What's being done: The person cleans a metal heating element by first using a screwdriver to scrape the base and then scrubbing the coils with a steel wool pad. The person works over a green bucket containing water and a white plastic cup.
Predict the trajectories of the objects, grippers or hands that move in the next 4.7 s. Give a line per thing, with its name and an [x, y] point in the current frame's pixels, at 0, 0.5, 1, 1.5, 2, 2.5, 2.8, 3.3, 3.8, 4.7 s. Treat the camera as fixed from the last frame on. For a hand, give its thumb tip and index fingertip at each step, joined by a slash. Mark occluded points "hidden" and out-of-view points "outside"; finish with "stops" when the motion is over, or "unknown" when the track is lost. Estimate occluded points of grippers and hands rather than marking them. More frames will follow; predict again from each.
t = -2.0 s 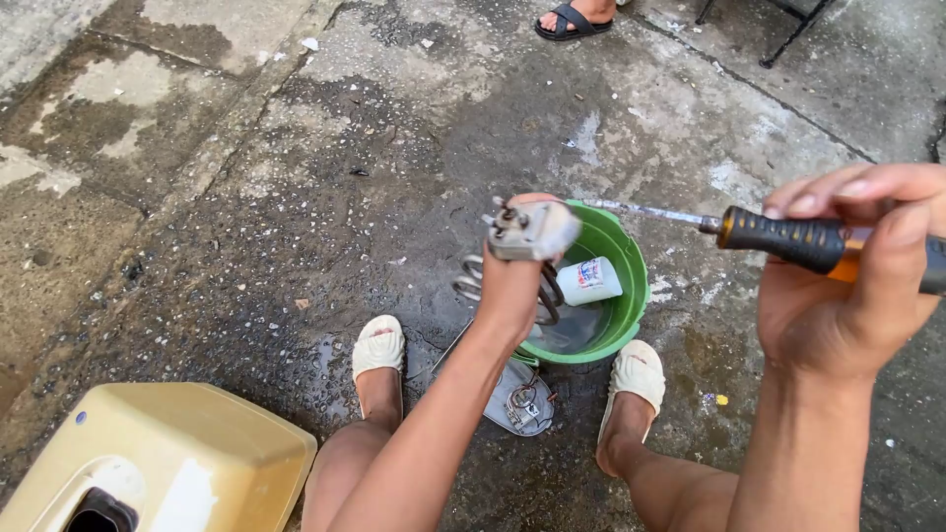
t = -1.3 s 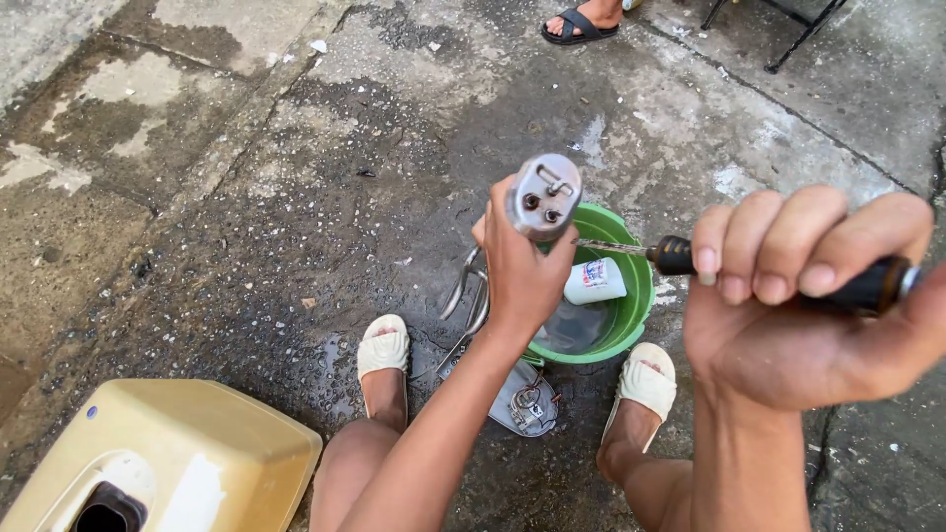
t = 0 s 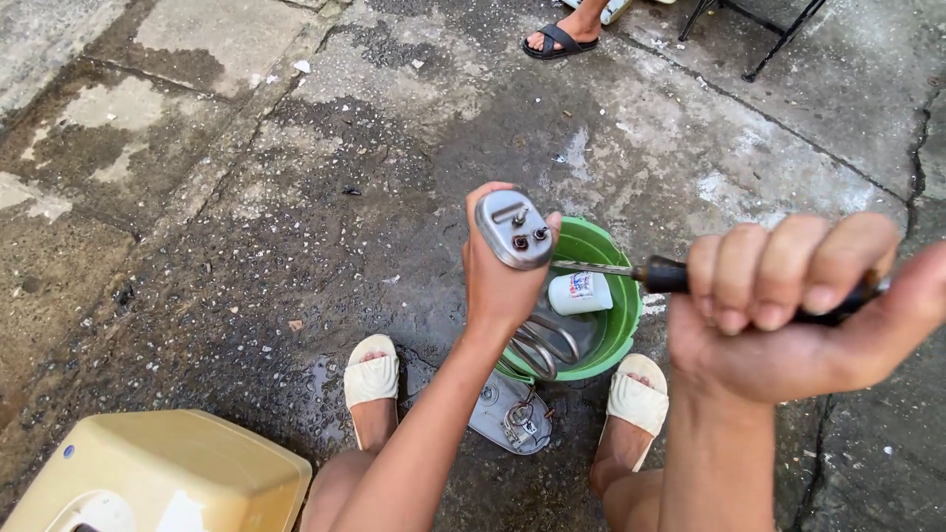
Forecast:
metal heating element with oval base: [514, 239] [519, 238] [526, 249] [520, 250] [525, 249] [527, 251] [533, 250] [536, 259] [552, 267] [543, 262]
screwdriver with black and orange handle: [702, 281] [683, 274] [654, 273] [648, 262] [668, 269] [665, 278] [650, 281] [658, 258] [656, 288] [673, 301]
left hand: [557, 225]/[512, 189] [546, 247]/[515, 193] [555, 267]/[530, 205] [554, 268]/[525, 209] [553, 265]/[526, 204] [558, 270]/[528, 205] [560, 271]/[532, 203] [561, 268]/[538, 222] [572, 288]/[557, 236] [566, 282]/[553, 230]
right hand: [945, 264]/[821, 307] [885, 249]/[805, 307] [809, 237]/[764, 293] [795, 209]/[757, 279] [833, 230]/[795, 296] [851, 234]/[789, 297] [790, 246]/[758, 307] [727, 224]/[693, 191] [793, 266]/[762, 338] [776, 331]/[772, 377]

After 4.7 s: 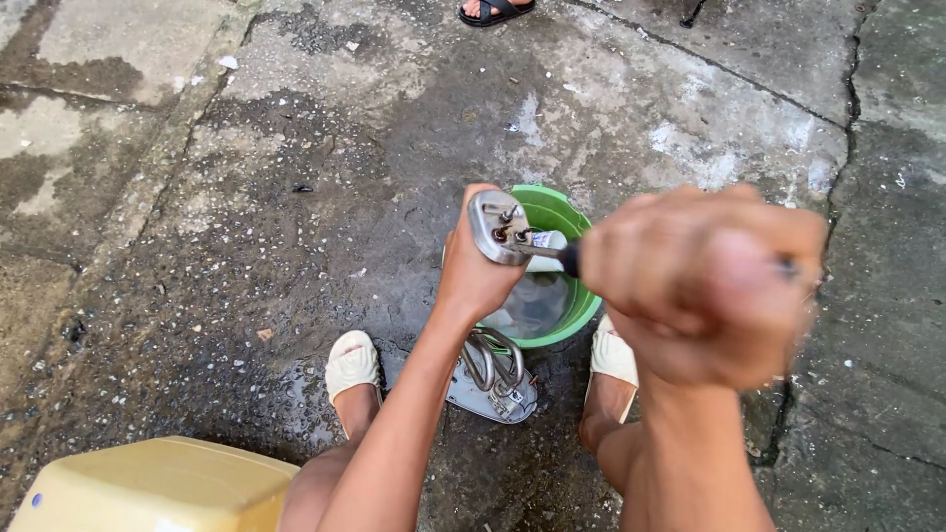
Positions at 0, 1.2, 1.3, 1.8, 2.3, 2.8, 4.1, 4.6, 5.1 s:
screwdriver with black and orange handle: [606, 262] [578, 260] [585, 251] [600, 263] [591, 268] [584, 254] [572, 264] [566, 255] [576, 268]
right hand: [702, 279]/[707, 324] [656, 264]/[663, 318] [670, 246]/[698, 303] [709, 282]/[714, 336] [693, 293]/[698, 338] [664, 253]/[683, 311] [637, 258]/[647, 317] [630, 247]/[642, 305] [653, 285]/[661, 336]

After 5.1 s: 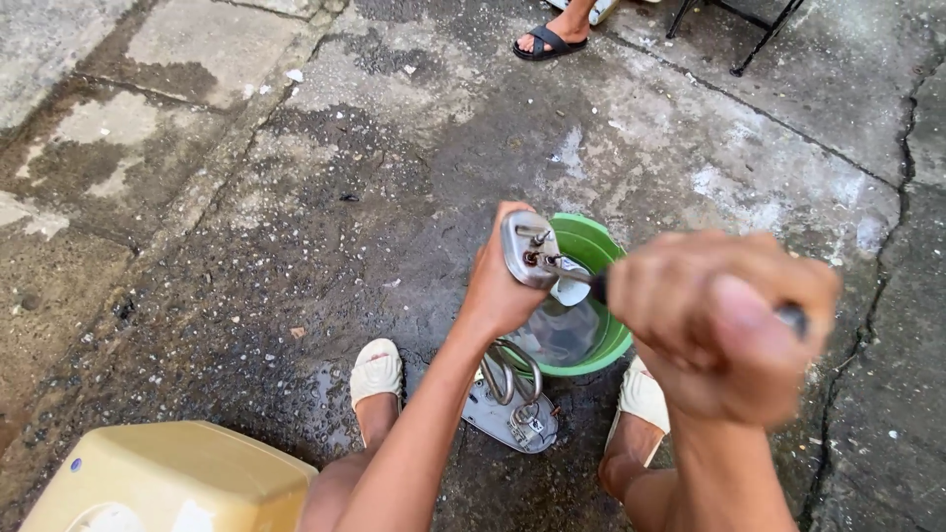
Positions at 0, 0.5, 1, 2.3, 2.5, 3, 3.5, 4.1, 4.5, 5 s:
metal heating element with oval base: [529, 257] [533, 254] [532, 256] [526, 250] [524, 249] [518, 250] [505, 270] [519, 279] [525, 279] [528, 282]
screwdriver with black and orange handle: [628, 291] [644, 296] [643, 301] [634, 281] [664, 279] [684, 288] [661, 287] [646, 298] [641, 289] [633, 293]
left hand: [551, 282]/[537, 223] [552, 283]/[540, 215] [547, 279]/[541, 215] [546, 267]/[519, 202] [563, 275]/[526, 205] [562, 251]/[533, 249] [560, 261]/[541, 263] [568, 255]/[543, 275] [563, 254]/[545, 266] [556, 272]/[546, 264]
right hand: [705, 313]/[708, 363] [783, 319]/[766, 386] [744, 344]/[736, 336] [723, 267]/[712, 333] [798, 262]/[779, 331] [839, 286]/[808, 358] [774, 281]/[763, 343] [749, 318]/[744, 379] [647, 275]/[668, 323] [679, 293]/[679, 348]

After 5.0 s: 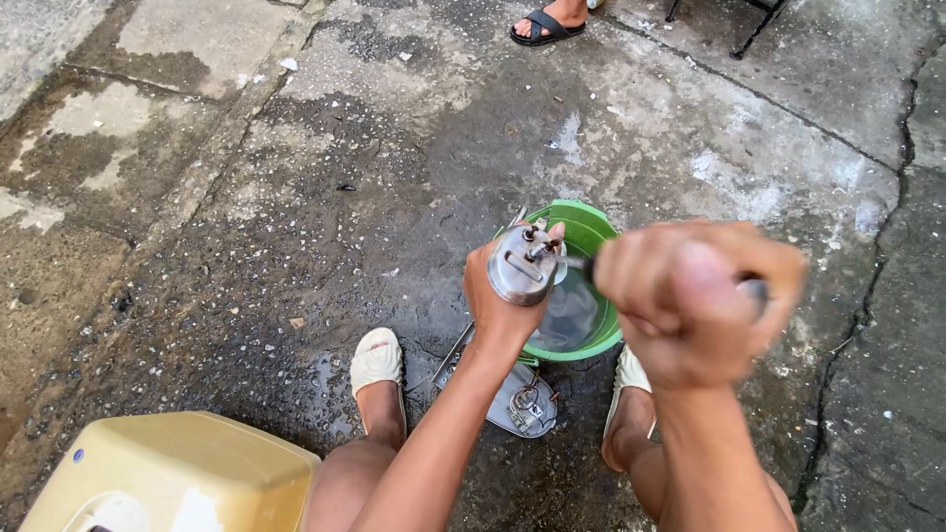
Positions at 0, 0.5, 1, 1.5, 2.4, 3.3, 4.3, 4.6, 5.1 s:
metal heating element with oval base: [523, 270] [508, 270] [460, 255] [455, 254] [455, 260] [451, 265] [533, 271] [539, 267] [544, 272]
screwdriver with black and orange handle: [628, 276] [629, 272] [657, 233] [577, 299] [594, 240] [590, 300] [623, 271] [628, 270] [628, 284]
left hand: [551, 260]/[541, 251] [550, 235]/[532, 253] [518, 230]/[504, 247] [496, 221]/[491, 223] [503, 239]/[499, 231] [498, 232]/[490, 227] [538, 287]/[540, 226] [547, 279]/[553, 225] [559, 278]/[564, 229]
right hand: [675, 275]/[675, 331] [709, 259]/[706, 320] [680, 177]/[685, 190] [567, 297]/[579, 293] [591, 245]/[600, 215] [582, 303]/[584, 290] [590, 252]/[590, 254] [590, 248]/[584, 238] [579, 268]/[573, 247]

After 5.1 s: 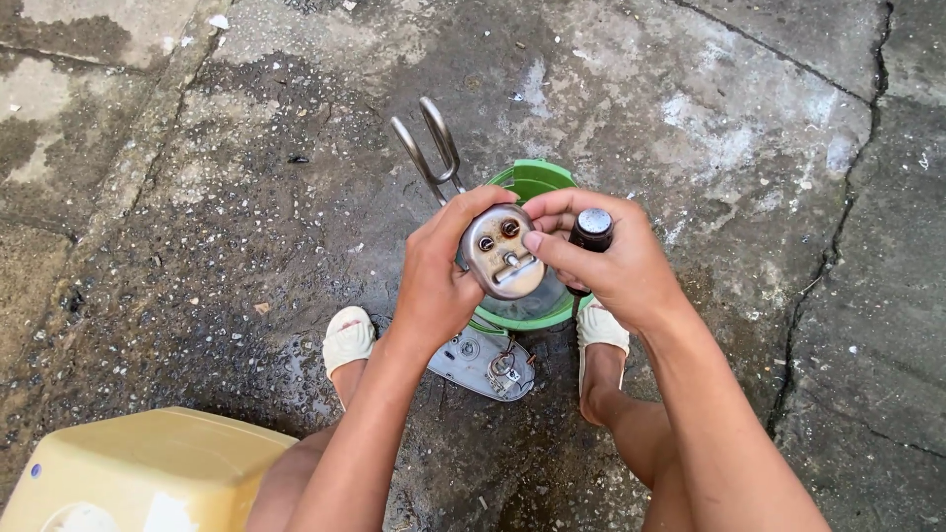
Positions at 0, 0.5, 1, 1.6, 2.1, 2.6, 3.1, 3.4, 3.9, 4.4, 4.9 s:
metal heating element with oval base: [497, 247] [503, 248] [503, 250] [479, 260] [486, 265] [485, 261] [483, 263] [483, 258] [482, 261] [479, 275] [423, 319]
screwdriver with black and orange handle: [587, 254] [589, 255] [589, 252] [578, 262] [573, 262] [574, 261] [568, 265] [568, 267] [571, 261] [572, 279] [647, 289]
left hand: [515, 251]/[514, 199] [520, 256]/[522, 203] [522, 256]/[525, 200] [528, 277]/[490, 241] [521, 280]/[484, 238] [518, 277]/[486, 236] [521, 278]/[487, 236] [525, 280]/[490, 234] [523, 283]/[487, 239] [525, 294]/[489, 253] [436, 305]/[417, 265]
right hand: [534, 240]/[527, 216] [537, 243]/[530, 221] [539, 243]/[532, 224] [524, 271]/[513, 245] [529, 270]/[517, 259] [530, 269]/[518, 256] [523, 271]/[514, 262] [525, 264]/[516, 262] [527, 271]/[513, 262] [522, 274]/[514, 273] [644, 267]/[651, 232]

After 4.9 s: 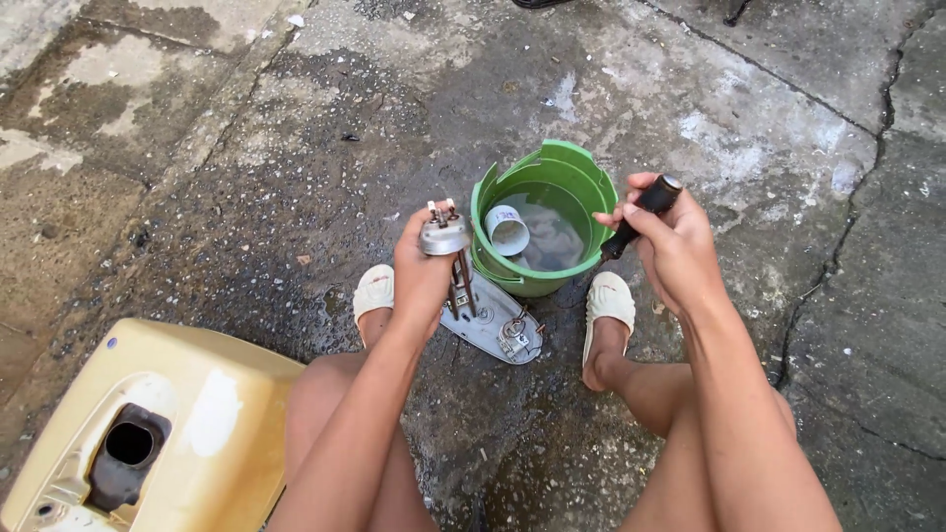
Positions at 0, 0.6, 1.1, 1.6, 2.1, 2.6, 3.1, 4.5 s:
metal heating element with oval base: [448, 251] [496, 234] [513, 172] [502, 180] [495, 174] [506, 176] [527, 207] [529, 216]
screwdriver with black and orange handle: [630, 228] [651, 232] [608, 183] [574, 229] [637, 173] [688, 153] [695, 165] [676, 167]
left hand: [460, 239]/[448, 208] [518, 254]/[513, 264] [512, 199]/[521, 185] [531, 208]/[524, 153] [544, 204]/[512, 171] [550, 196]/[515, 162] [556, 241]/[540, 201] [552, 243]/[543, 205]
right hand: [628, 208]/[634, 182] [666, 190]/[663, 178] [572, 163]/[567, 144] [545, 197]/[537, 179] [673, 149]/[656, 156] [779, 114]/[720, 149] [730, 141]/[711, 180] [694, 145]/[677, 174]

